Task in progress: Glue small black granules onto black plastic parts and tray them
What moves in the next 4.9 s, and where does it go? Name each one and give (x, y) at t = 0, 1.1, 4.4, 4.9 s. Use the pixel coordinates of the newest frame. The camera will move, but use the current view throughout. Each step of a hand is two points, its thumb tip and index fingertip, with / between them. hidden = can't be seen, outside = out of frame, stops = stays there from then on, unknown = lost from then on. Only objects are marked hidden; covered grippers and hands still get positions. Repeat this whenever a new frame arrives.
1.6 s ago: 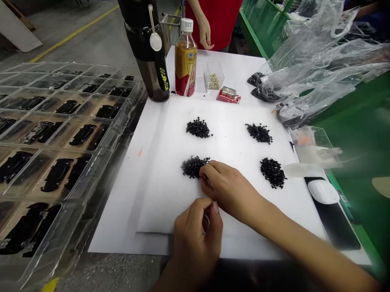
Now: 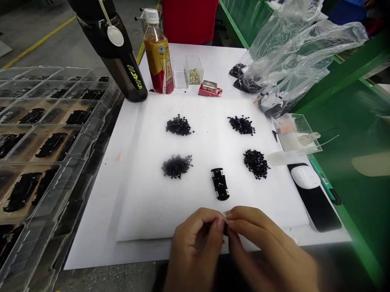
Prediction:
left hand: (224, 219)/(232, 230) (206, 205)/(220, 193) (209, 207)/(224, 200) (209, 207)/(224, 200)
right hand: (236, 230)/(227, 226) (232, 217)/(222, 198) unknown

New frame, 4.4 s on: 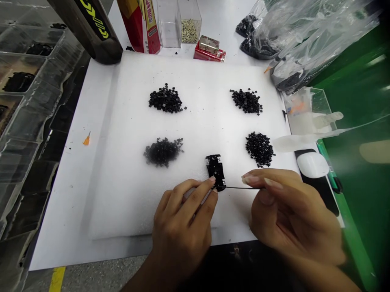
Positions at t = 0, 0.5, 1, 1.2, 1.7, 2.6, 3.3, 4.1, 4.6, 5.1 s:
left hand: (200, 201)/(219, 193) (201, 200)/(219, 193) (198, 199)/(217, 193) (199, 200)/(218, 192) (199, 201)/(218, 194) (202, 198)/(219, 193) (197, 196)/(213, 172) (201, 195)/(214, 174) (199, 198)/(214, 178) (186, 207)/(196, 220)

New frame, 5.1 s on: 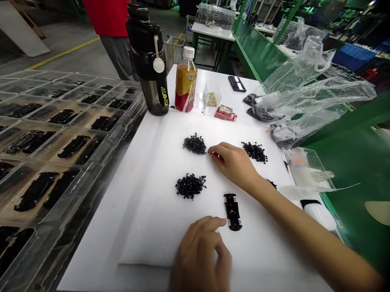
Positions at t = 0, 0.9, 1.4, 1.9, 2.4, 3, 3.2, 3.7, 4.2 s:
left hand: (211, 239)/(223, 253) (222, 236)/(232, 242) (220, 233)/(232, 212) (216, 226)/(233, 202) (218, 226)/(232, 201) (218, 226)/(232, 202) (218, 226)/(231, 202) (220, 226)/(233, 204) (218, 225)/(235, 205)
right hand: (214, 154)/(209, 154) (258, 222)/(260, 219) (264, 220)/(260, 222) (242, 237)/(237, 234) (245, 234)/(234, 228) (246, 245)/(233, 228) (247, 248)/(235, 228) (243, 244)/(235, 225) (256, 241)/(253, 227)

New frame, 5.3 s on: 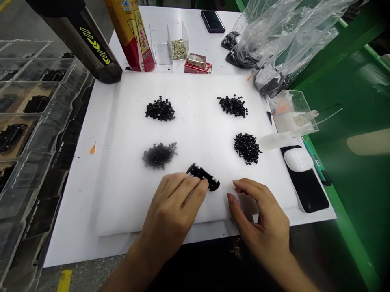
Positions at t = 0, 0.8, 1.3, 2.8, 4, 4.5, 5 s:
left hand: (197, 189)/(209, 180) (197, 189)/(214, 174) (199, 201)/(212, 186) (195, 189)/(208, 172) (194, 188)/(206, 172) (195, 188)/(206, 173) (183, 189)/(217, 174)
right hand: (234, 195)/(235, 182) (238, 189)/(232, 181) (239, 191)/(234, 180) (240, 184)/(238, 186) (222, 193)/(214, 191) (228, 199)/(213, 194) (232, 196)/(223, 190)

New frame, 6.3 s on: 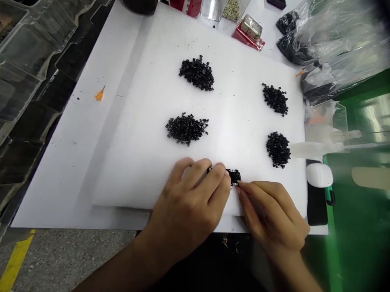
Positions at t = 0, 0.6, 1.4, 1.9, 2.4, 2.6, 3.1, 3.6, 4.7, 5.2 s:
black plastic car chassis part: (225, 176) (224, 176) (229, 175) (234, 173) (235, 173) (235, 173) (234, 174) (227, 177) (230, 179) (229, 179)
white glue bottle with long nozzle: (309, 150) (309, 150) (317, 194) (312, 194) (312, 194) (312, 194) (323, 199) (321, 197) (312, 192) (313, 192)
left hand: (221, 186)/(229, 177) (218, 184)/(228, 177) (221, 181)/(231, 173) (225, 179)/(235, 172) (226, 177)/(235, 172) (227, 177)/(236, 171) (225, 179)/(235, 173) (216, 182)/(229, 181) (217, 186)/(230, 184) (217, 186)/(229, 185)
right hand: (244, 191)/(239, 183) (300, 176)/(323, 172) (336, 182)/(334, 192) (332, 174)/(317, 200) (330, 173)/(314, 203) (327, 174)/(311, 200) (338, 184)/(332, 213) (328, 178)/(322, 200) (311, 172)/(314, 193) (312, 175)/(313, 195)

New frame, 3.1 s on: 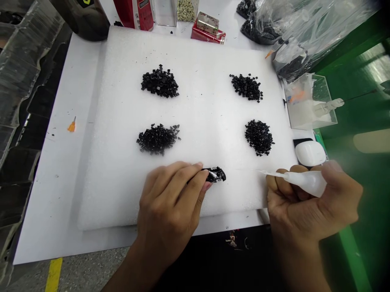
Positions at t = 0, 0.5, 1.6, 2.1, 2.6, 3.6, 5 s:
white glue bottle with long nozzle: (308, 182) (303, 179) (289, 176) (292, 177) (316, 118) (284, 116) (284, 116)
left hand: (203, 182)/(211, 174) (197, 185)/(208, 182) (199, 189)/(209, 185) (200, 189)/(209, 186) (201, 184)/(211, 184) (201, 182)/(211, 175) (198, 188)/(209, 187)
right hand: (316, 164)/(318, 194) (304, 159)/(305, 183) (287, 157)/(295, 178) (290, 159)/(296, 179) (314, 117)/(315, 111) unknown

